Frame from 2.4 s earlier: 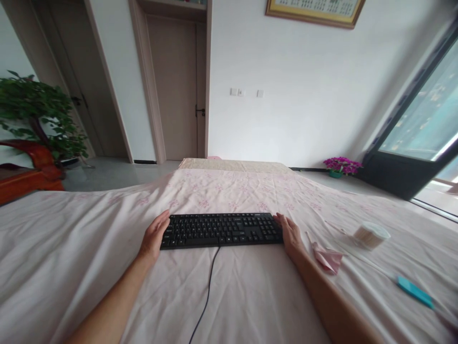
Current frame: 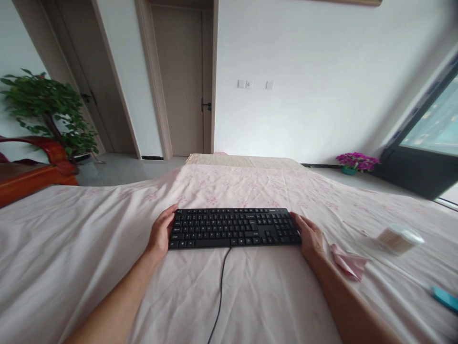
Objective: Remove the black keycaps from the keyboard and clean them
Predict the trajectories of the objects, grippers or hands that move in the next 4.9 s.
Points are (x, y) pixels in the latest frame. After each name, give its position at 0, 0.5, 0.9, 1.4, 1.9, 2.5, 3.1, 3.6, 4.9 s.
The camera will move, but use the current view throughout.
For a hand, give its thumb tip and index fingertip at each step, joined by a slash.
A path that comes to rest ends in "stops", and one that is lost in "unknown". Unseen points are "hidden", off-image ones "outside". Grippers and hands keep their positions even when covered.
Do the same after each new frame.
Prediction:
black wired keyboard: (235, 227) (233, 230) (234, 230) (230, 231) (225, 231) (232, 226) (232, 225) (240, 220) (252, 212)
left hand: (175, 213)/(177, 206) (178, 214)/(181, 209) (178, 214)/(180, 208) (178, 215)/(180, 208) (182, 221)/(183, 213) (192, 214)/(191, 206) (194, 214)/(192, 208) (205, 209)/(204, 203) (182, 221)/(184, 213)

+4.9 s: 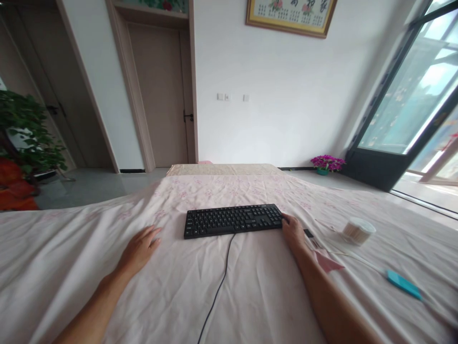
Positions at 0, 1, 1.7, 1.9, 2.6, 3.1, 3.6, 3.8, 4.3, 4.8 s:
black wired keyboard: (233, 220) (234, 220) (234, 220) (234, 220) (234, 220) (234, 220) (234, 220) (234, 220) (229, 220) (213, 213)
left hand: (159, 238)/(161, 229) (158, 238)/(162, 229) (158, 238)/(161, 229) (158, 238)/(161, 229) (158, 238)/(161, 229) (159, 238)/(163, 230) (164, 241)/(171, 232) (166, 238)/(173, 230) unknown
right hand: (285, 220)/(283, 214) (285, 217)/(282, 213) (285, 216)/(282, 214) (284, 216)/(281, 214) (284, 217)/(282, 213) (279, 217)/(282, 212) (278, 218)/(281, 212) (277, 217)/(282, 212) (275, 216)/(277, 211) (276, 209)/(268, 205)

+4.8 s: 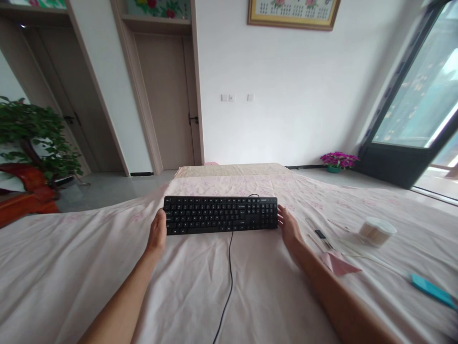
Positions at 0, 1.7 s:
black wired keyboard: (221, 214) (231, 235)
left hand: (162, 211)/(169, 207) (156, 255)/(187, 231)
right hand: (285, 209)/(277, 205) (253, 220)/(238, 218)

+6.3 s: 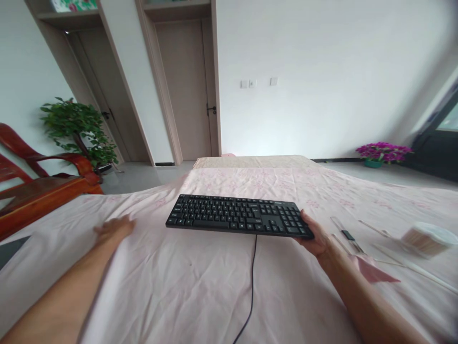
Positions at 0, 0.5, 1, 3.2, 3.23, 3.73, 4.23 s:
black wired keyboard: (238, 215) (237, 222) (241, 227) (244, 235) stops
teal brush with white handle: hidden hidden outside (327, 216) (309, 212) (204, 213) (256, 199)
left hand: (148, 211)/(145, 215) (184, 212)/(183, 207) (187, 224)/(186, 216) (183, 237)/(188, 227) stops

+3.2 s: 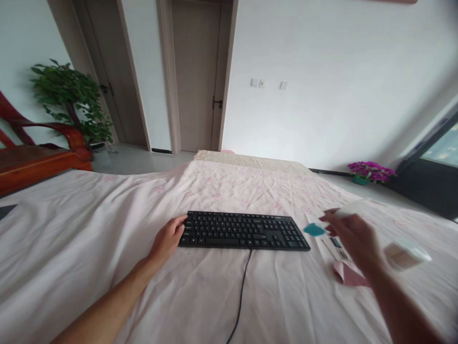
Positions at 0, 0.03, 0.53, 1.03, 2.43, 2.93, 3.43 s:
teal brush with white handle: (328, 223) (313, 217) (212, 205) (263, 198) (224, 218) (222, 216) (247, 224)
right hand: (328, 215)/(323, 218) (313, 211)/(308, 214) (216, 200)/(215, 204) (261, 198)/(266, 204) (229, 216)/(229, 222) (224, 212)/(222, 216) (256, 221)/(260, 227)

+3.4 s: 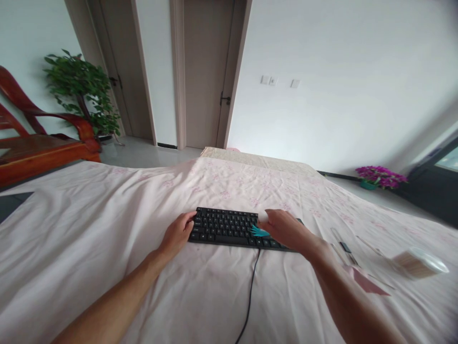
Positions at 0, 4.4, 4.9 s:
teal brush with white handle: (261, 225) (295, 214) (308, 217)
right hand: (268, 222)/(272, 228) (294, 211)/(292, 218) (304, 215)/(304, 221)

